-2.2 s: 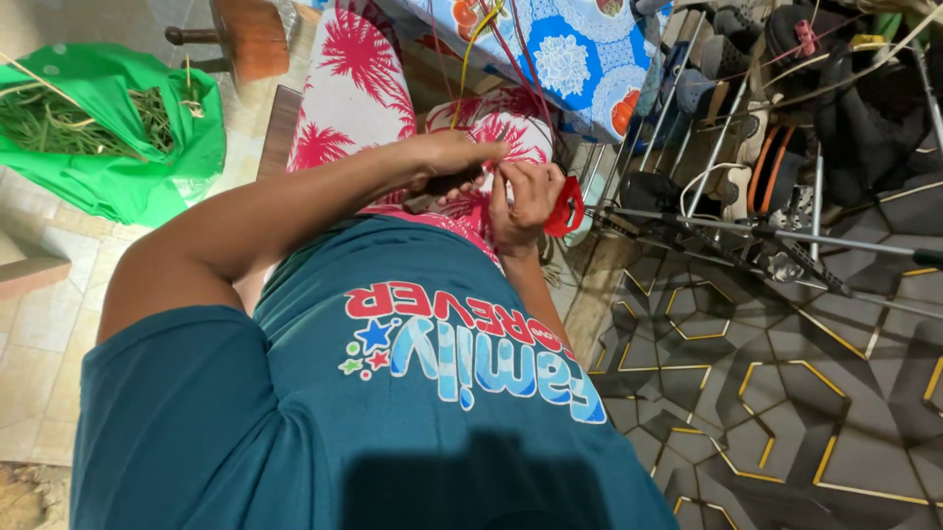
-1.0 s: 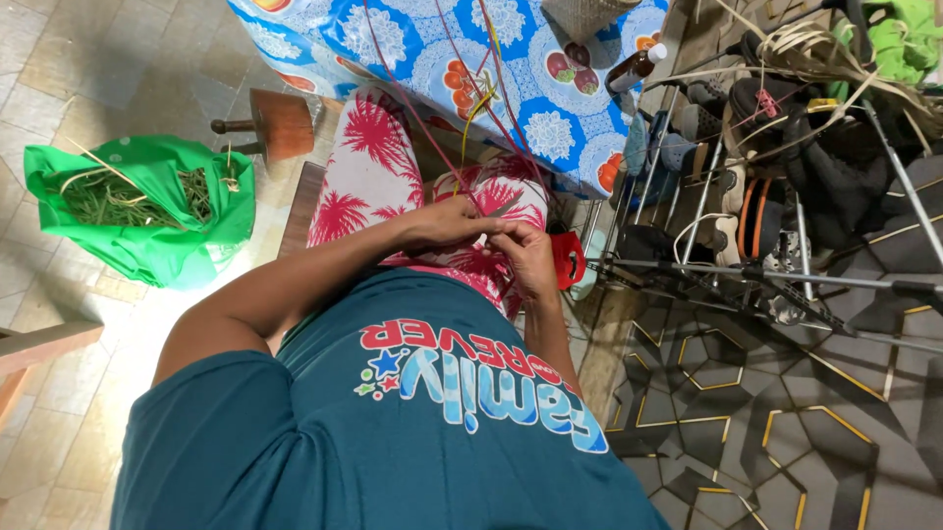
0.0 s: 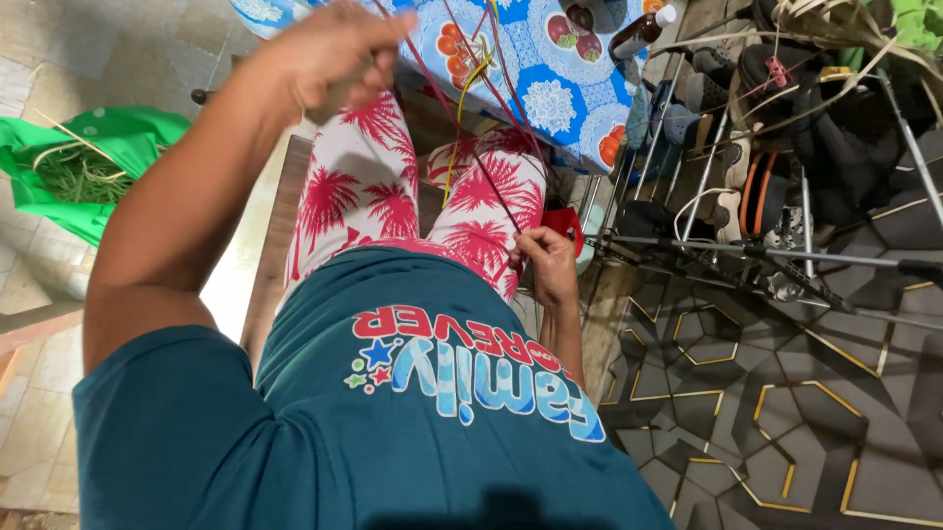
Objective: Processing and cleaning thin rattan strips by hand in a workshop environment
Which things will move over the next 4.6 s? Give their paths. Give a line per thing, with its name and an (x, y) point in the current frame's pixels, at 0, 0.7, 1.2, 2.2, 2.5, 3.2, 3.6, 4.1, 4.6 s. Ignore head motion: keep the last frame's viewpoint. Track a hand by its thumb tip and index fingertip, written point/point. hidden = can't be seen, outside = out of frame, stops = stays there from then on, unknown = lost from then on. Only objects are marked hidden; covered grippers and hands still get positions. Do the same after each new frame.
knife with wooden handle: (361, 52) (477, 187) (376, 72) (467, 193) (480, 195) (427, 147) (482, 184) (484, 203) (475, 170)
thin red rattan strip: (464, 135) (485, 191) (472, 154) (477, 173) (489, 195) (473, 179) (477, 174) (477, 187) (487, 193)
left hand: (418, 27)/(385, 65) (496, 187)/(462, 208) (426, 48)/(396, 82) (486, 182)/(463, 207) (496, 197)/(468, 219) (458, 136)/(424, 171) (492, 197)/(456, 217) (494, 209)/(459, 229) (489, 174)/(448, 208)
right hand: (518, 236)/(518, 240) (491, 209)/(491, 210) (516, 238)/(516, 243) (495, 201)/(501, 198) (495, 214)/(496, 216) (532, 276)/(532, 281) (495, 218)/(497, 198) (489, 219)/(492, 219) (513, 234)/(516, 237)

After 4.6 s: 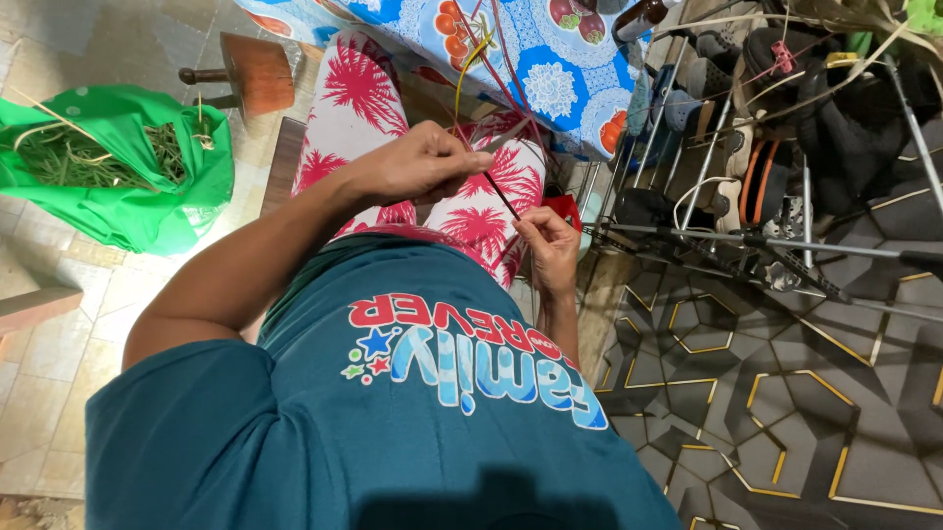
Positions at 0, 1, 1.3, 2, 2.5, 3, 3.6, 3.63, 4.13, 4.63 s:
knife with wooden handle: (477, 153) (442, 174) (481, 201) (485, 176) (394, 88) (471, 190) (428, 194) (425, 191) (326, 89) (457, 184)
thin red rattan strip: (489, 178) (512, 245) (510, 195) (493, 202) (492, 177) (504, 200) (486, 189) (485, 185) (517, 257) (502, 255)
left hand: (492, 157)/(449, 193) (452, 178)/(415, 202) (503, 224)/(474, 224) (499, 182)/(462, 213) (420, 57)/(398, 109) (487, 198)/(449, 220) (488, 165)/(456, 190) (486, 160)/(453, 185) (379, 19)/(366, 56) (478, 207)/(448, 216)
right hand: (514, 220)/(517, 223) (544, 230)/(546, 233) (516, 223)/(518, 222) (498, 226)/(501, 227) (530, 241)/(530, 240) (515, 200)/(520, 197) (495, 204)/(499, 203) (497, 206)/(502, 205) (548, 238)/(545, 239) (520, 222)/(523, 225)

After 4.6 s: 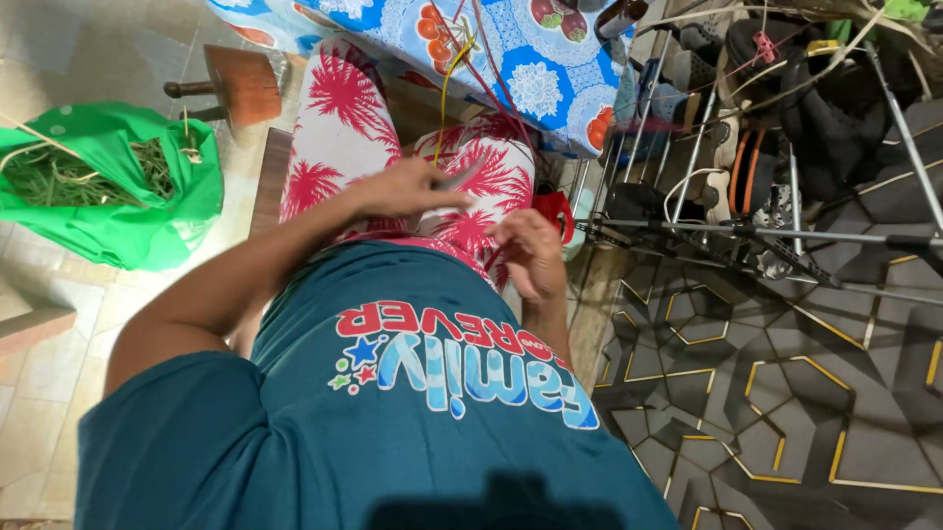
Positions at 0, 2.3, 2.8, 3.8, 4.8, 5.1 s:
knife with wooden handle: (445, 184) hidden (354, 13) stops
thin red rattan strip: (494, 253) (501, 252) (473, 199) (448, 183) (494, 169) (496, 208)
left hand: (467, 207)/(438, 217) outside/(385, 1) (468, 203)/(477, 195) (420, 157)/(419, 150) (447, 146)/(451, 142) (485, 222)/(510, 211)
right hand: (510, 220)/(513, 223) (528, 230)/(527, 224) (482, 209)/(484, 198) (469, 220)/(470, 219) (514, 227)/(515, 220) (497, 226)/(494, 220)

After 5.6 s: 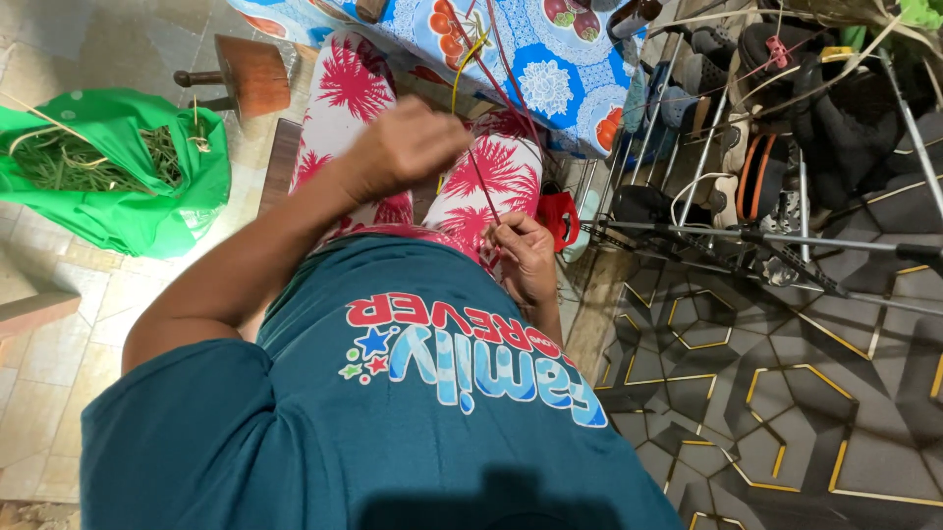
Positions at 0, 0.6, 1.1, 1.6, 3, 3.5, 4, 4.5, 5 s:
thin red rattan strip: (482, 180) (506, 246) (505, 218) (520, 238) (510, 240) (456, 230) (423, 211) (433, 192) (480, 146)
left hand: (464, 150)/(468, 143) (341, 72)/(341, 76) (498, 222)/(507, 206) (228, 76)/(217, 50) (254, 47)/(245, 59) (302, 124)/(287, 94) (410, 224)/(379, 230) (404, 133)/(374, 148) (416, 140)/(382, 149)
right hand: (497, 229)/(495, 225) (530, 224)/(531, 218) (519, 204)/(516, 193) (557, 215)/(558, 211) (550, 215)/(550, 211) (474, 223)/(471, 223) (461, 236)/(458, 230) (449, 210)/(442, 206) (533, 161)/(528, 155)

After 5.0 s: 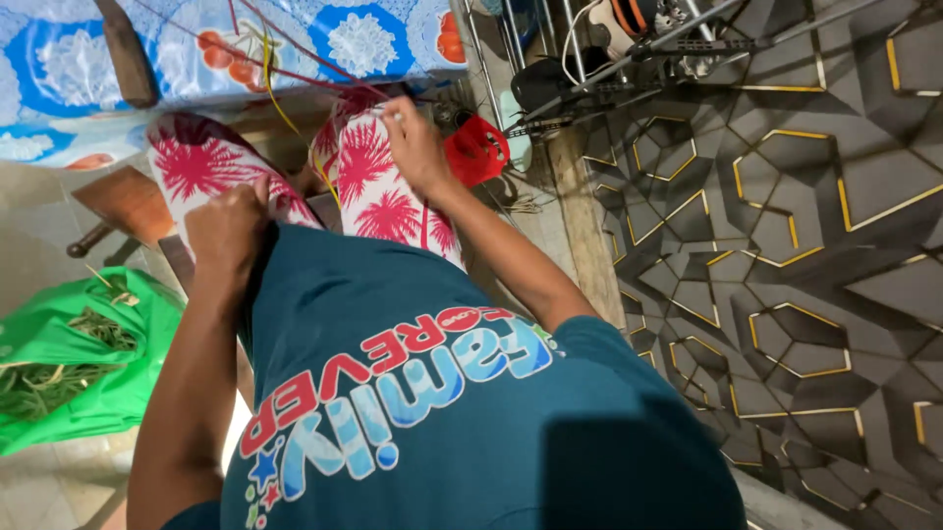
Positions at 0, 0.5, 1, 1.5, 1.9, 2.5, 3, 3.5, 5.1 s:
thin red rattan strip: (332, 147) (317, 185) (314, 205) (323, 199) (318, 199) (291, 154) (290, 187) (271, 183) (427, 115)
left hand: (272, 182)/(252, 210) (316, 194)/(321, 189) (374, 244)/(363, 250) (330, 202)/(332, 214) (252, 197)/(261, 212) (95, 182)/(111, 169) (347, 193)/(341, 193) (123, 172)/(117, 191) outside/(49, 171)
right hand: (386, 128)/(378, 125) (324, 186)/(320, 178) (339, 206)/(336, 201) (340, 208)/(337, 202) (363, 193)/(355, 193) (389, 177)/(384, 175) (354, 194)/(349, 194) (408, 185)/(404, 186) (511, 132)/(515, 126)

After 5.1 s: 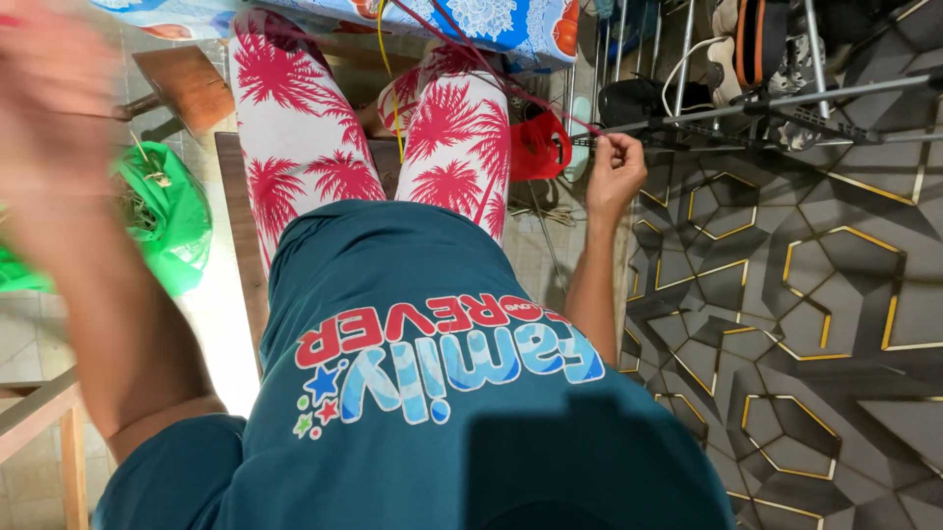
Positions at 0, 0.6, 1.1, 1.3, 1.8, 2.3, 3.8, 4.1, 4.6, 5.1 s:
thin red rattan strip: (523, 96) (421, 139) (373, 153) (377, 154) (375, 129) (425, 133) (511, 230) (560, 234) (483, 199) (415, 168)
left hand: (95, 9)/(172, 25) (436, 164)/(451, 196) (65, 70)/(152, 121) (188, 94)/(237, 120) (420, 150)/(445, 156) (283, 154)/(302, 152) (111, 59)/(120, 54) outside (55, 63)/(16, 41) (345, 137)/(373, 132)
right hand: (600, 140)/(606, 136) (464, 166)/(445, 181) (589, 153)/(571, 166) (606, 154)/(630, 154) (439, 190)/(433, 189) (471, 182)/(463, 197) (561, 212)/(552, 219) (672, 189)/(661, 203) (708, 167)/(692, 162) (458, 190)/(453, 182)

